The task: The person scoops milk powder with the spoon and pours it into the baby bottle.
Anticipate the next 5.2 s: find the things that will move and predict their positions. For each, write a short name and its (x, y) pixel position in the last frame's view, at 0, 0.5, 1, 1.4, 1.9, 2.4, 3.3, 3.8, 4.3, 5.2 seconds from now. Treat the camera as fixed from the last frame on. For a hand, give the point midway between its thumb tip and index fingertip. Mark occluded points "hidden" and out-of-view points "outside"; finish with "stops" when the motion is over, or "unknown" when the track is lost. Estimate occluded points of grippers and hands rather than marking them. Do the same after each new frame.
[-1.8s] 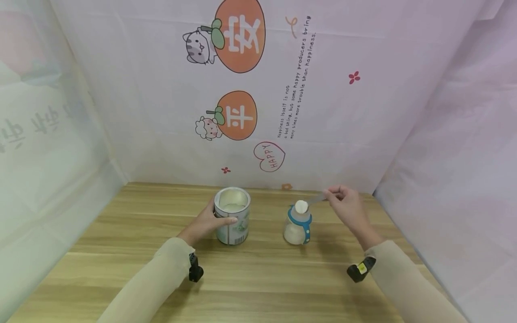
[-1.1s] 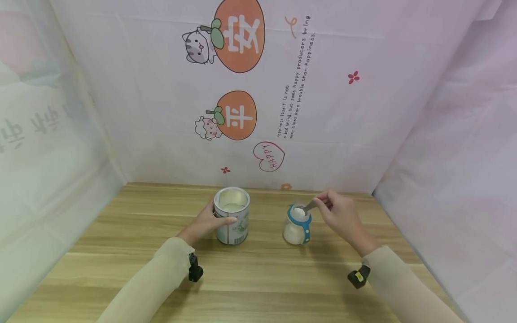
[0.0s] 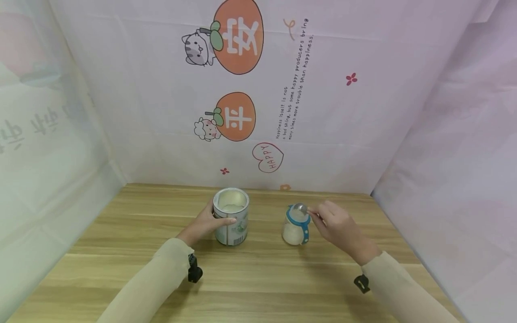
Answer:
metal measuring spoon: (308, 211) (308, 210) (309, 205) (309, 202) (302, 197) (281, 190) (241, 194) (237, 199) (235, 206) (233, 207)
right hand: (315, 214) (316, 214) (322, 203) (326, 197) (321, 191) (299, 184) (250, 188) (242, 195) (238, 205) (236, 204)

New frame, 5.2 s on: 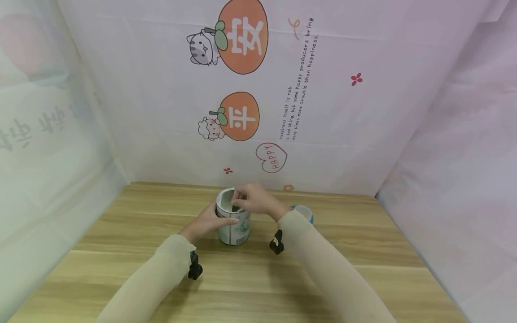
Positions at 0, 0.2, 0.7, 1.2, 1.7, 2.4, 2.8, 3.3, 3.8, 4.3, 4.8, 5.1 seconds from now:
metal measuring spoon: (236, 206) (235, 206) (237, 203) (241, 200) (244, 195) (245, 197) (248, 194) (255, 191) (270, 188) (288, 190) (309, 195) (314, 198)
right hand: (239, 204) (239, 201) (245, 194) (254, 189) (259, 187) (261, 187) (264, 184) (272, 180) (287, 179) (307, 182) (328, 187) (334, 190)

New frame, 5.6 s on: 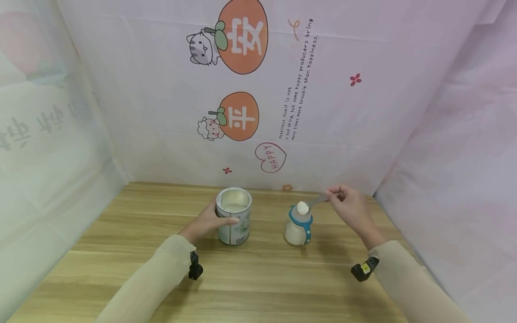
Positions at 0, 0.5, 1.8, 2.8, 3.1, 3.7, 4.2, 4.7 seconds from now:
metal measuring spoon: (314, 202) (311, 206) (310, 211) (313, 201) (312, 196) (296, 193) (272, 190) (254, 189)
right hand: (331, 194) (324, 199) (316, 212) (330, 193) (331, 189) (315, 184) (290, 180) (272, 179)

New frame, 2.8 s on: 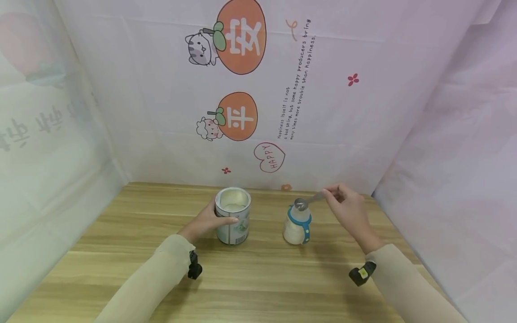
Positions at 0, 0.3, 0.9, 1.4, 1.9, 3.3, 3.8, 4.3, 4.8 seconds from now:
metal measuring spoon: (312, 200) (311, 196) (294, 192) (271, 189) (253, 189) (234, 201) (234, 203) stops
right hand: (329, 192) (329, 188) (313, 183) (289, 179) (270, 179) (242, 191) stops

